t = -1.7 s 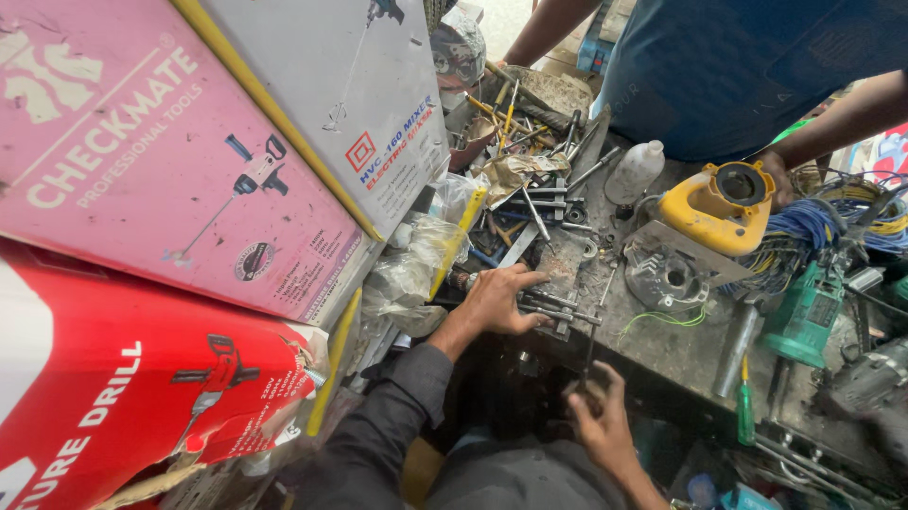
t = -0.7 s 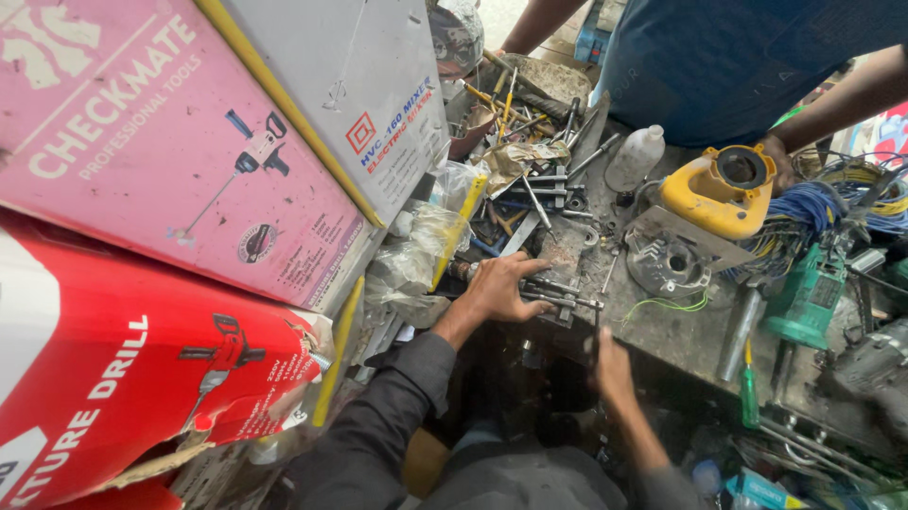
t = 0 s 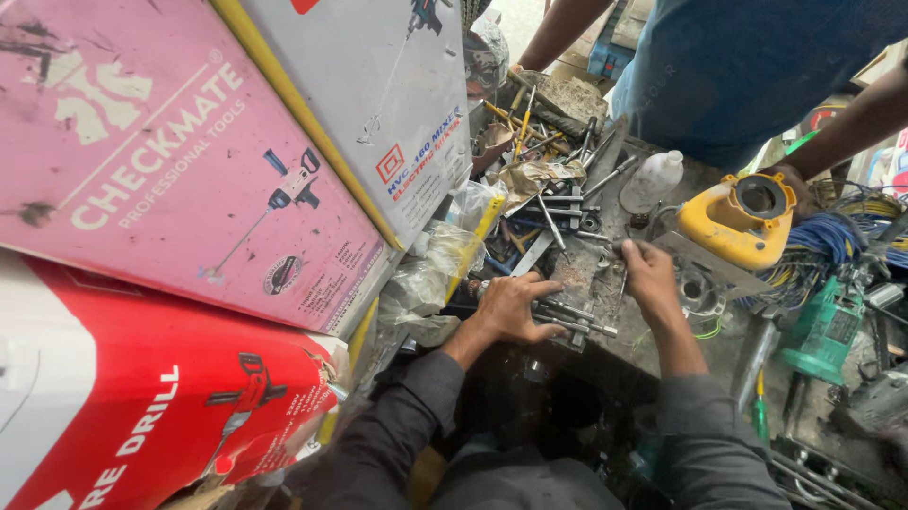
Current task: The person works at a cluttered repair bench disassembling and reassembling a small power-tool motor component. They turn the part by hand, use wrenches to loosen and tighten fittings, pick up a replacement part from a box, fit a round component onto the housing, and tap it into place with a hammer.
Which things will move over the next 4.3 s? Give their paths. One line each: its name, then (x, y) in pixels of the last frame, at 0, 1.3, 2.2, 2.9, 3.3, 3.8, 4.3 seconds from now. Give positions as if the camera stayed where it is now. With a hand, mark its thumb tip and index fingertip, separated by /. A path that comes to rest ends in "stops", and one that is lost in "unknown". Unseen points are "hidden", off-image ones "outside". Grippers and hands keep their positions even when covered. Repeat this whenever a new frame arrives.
metal socket wrench: (623, 283) hidden hidden (643, 347) (622, 358) (618, 351) (602, 349)
right hand: (622, 234)/(613, 240) (615, 288)/(612, 299) (595, 307)/(585, 309) (622, 372)/(609, 368) (632, 369)/(626, 366) (619, 348)/(611, 347) (592, 340)/(583, 338)

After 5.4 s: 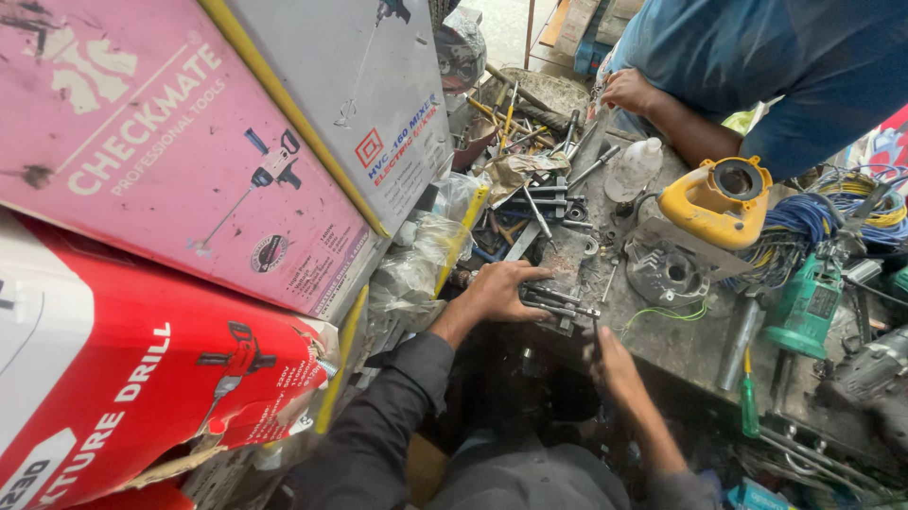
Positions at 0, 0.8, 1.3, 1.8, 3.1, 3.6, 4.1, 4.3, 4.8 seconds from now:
metal bearing puller: (558, 305) (557, 306) (555, 304) (554, 304) (555, 307) (559, 311) (554, 308) (549, 304) (555, 275)
metal socket wrench: (597, 344) (580, 347) (557, 362) (557, 386) hidden (542, 367) (531, 363) (543, 369) hidden
left hand: (548, 321)/(551, 273) (545, 321)/(549, 276) (545, 320)/(549, 274) (545, 321)/(548, 274) (549, 332)/(552, 286) (546, 329)/(551, 282) (541, 322)/(553, 280) (539, 317)/(552, 275) (548, 294)/(541, 265)
right hand: (598, 322)/(581, 333) (557, 368)/(553, 375) (547, 412)/(542, 387) (578, 408)/(571, 400) (559, 374)/(578, 393) (528, 353)/(535, 364) (514, 349)/(511, 351) (542, 374)/(552, 377) (671, 360)/(678, 353)

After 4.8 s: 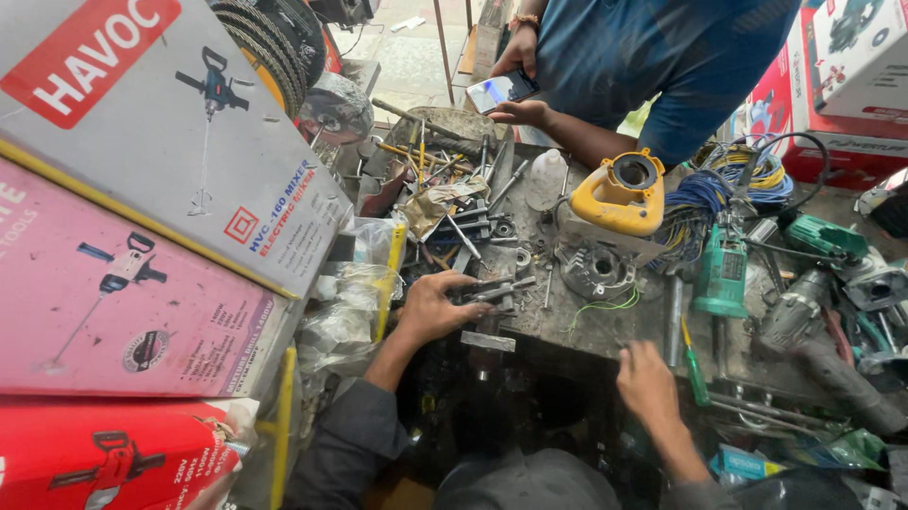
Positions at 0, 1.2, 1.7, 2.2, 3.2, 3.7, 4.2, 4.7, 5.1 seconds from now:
metal bearing puller: (491, 292) (626, 322) (635, 316) (637, 313) (641, 314) (666, 324) (659, 326) (646, 321) (660, 325)
motor armature: hidden (594, 333) (608, 331) (609, 332) (607, 331) (570, 332) stops
left hand: (487, 312)/(478, 284) (622, 352)/(614, 307) (640, 354)/(630, 304) (642, 351)/(635, 304) (625, 359)/(633, 300) (612, 360)/(622, 301) (610, 354)/(617, 315) (619, 339)/(613, 302) (608, 366)/(606, 305)
right hand: (621, 347)/(626, 339) (660, 277)/(636, 296) (664, 267)/(647, 288) (649, 267)/(640, 291) (669, 270)/(657, 287) (697, 282)/(676, 302) (689, 285)/(669, 306) (671, 283)/(654, 292) (684, 292)/(671, 300)

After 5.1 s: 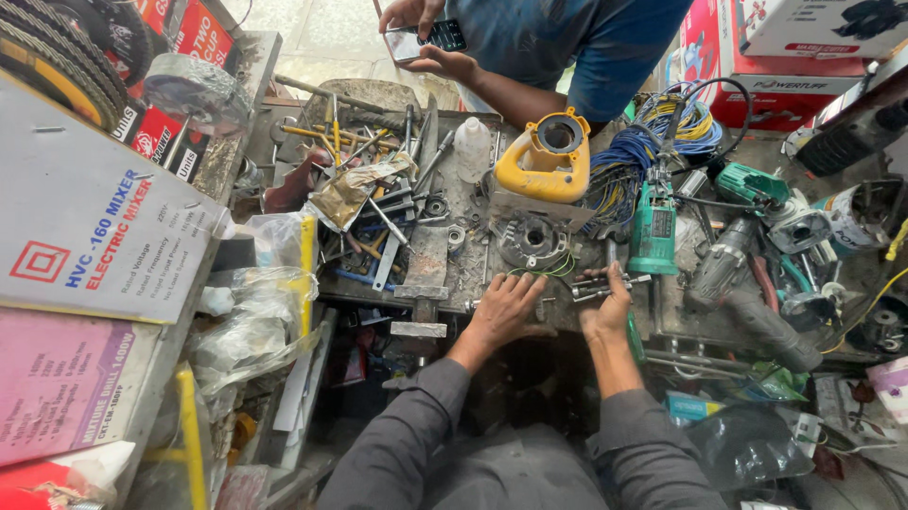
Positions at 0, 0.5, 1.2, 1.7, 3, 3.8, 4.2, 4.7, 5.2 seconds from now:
metal bearing puller: (599, 286) (598, 284) (593, 281) (590, 281) (587, 289) (609, 271) (597, 258) hidden hidden
left hand: (551, 332)/(544, 272) (529, 293)/(549, 260) (574, 281)/(567, 264) (565, 293)/(562, 271) (520, 279)/(506, 256) (518, 292)/(507, 266) stops
right hand: (620, 252)/(608, 261) (620, 250)/(605, 259) (614, 251)/(598, 251) (587, 283)/(594, 249) (567, 287)/(573, 268) (603, 255)/(606, 242) (592, 268)/(611, 250) (574, 300)/(583, 292) (572, 298)/(578, 286)

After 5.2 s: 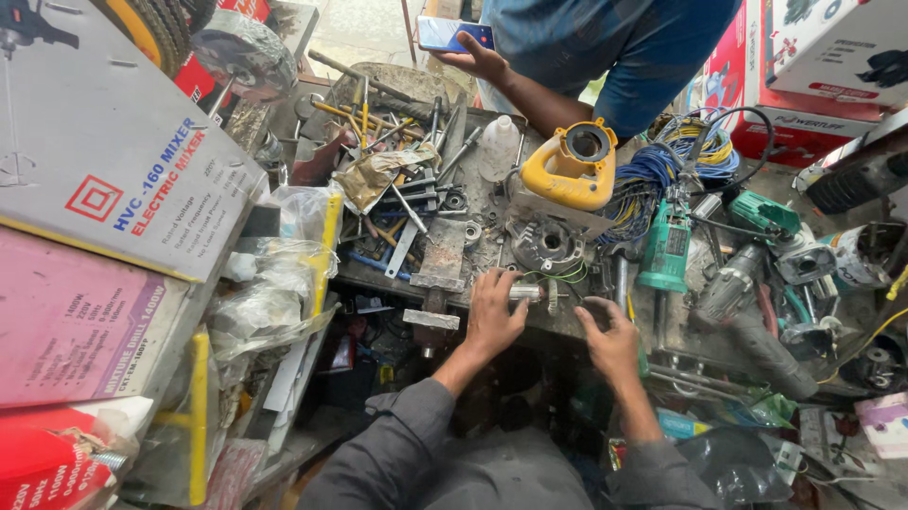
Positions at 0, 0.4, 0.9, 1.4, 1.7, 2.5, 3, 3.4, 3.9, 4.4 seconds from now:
small ball bearing: hidden hidden hidden hidden hidden (416, 273) (397, 309) (270, 434) outside hidden
left hand: (524, 302)/(519, 275) (505, 290)/(512, 273) (507, 286)/(510, 267) (416, 185)/(400, 165) (431, 208)/(415, 188) (424, 270)/(422, 264) (401, 300)/(403, 300) (266, 432)/(280, 406) outside/(166, 488) unknown
right hand: (578, 307)/(585, 296) (575, 316)/(583, 301) (577, 326)/(580, 309) (575, 304)/(581, 288) (570, 305)/(575, 290) (574, 290)/(578, 279) (546, 285)/(552, 271) (542, 274)/(553, 263) (415, 304)/(416, 287) outside

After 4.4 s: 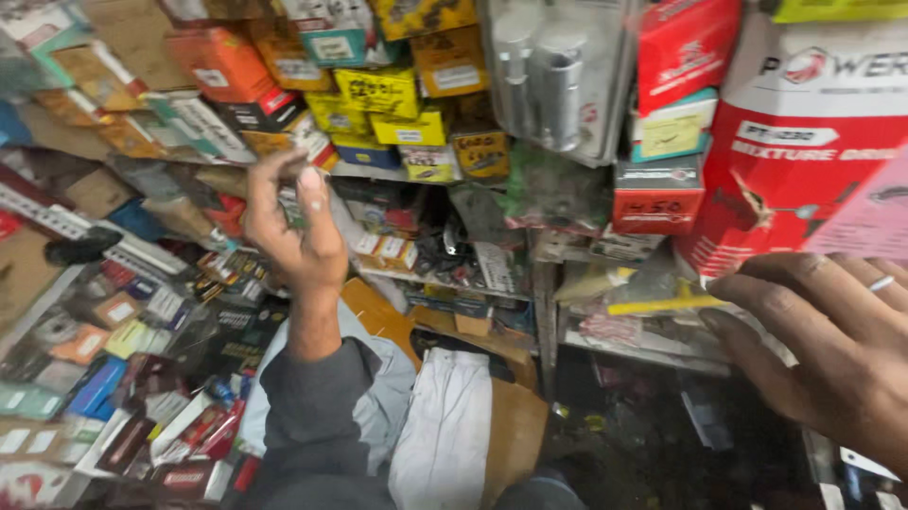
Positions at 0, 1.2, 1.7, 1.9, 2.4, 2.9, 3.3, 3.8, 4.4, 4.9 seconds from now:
orange cardboard box: (220, 64) (224, 59) (201, 73) (188, 78) (147, 197) (655, 438) outside outside outside outside
left hand: (310, 176)/(303, 157) (264, 48)/outside (243, 62)/(183, 16) (228, 79)/(165, 34) (163, 236)/(75, 209) (549, 474)/(602, 396) outside outside outside outside
right hand: (712, 323)/(712, 290) (504, 221)/(489, 174) (214, 60)/(156, 14) unknown

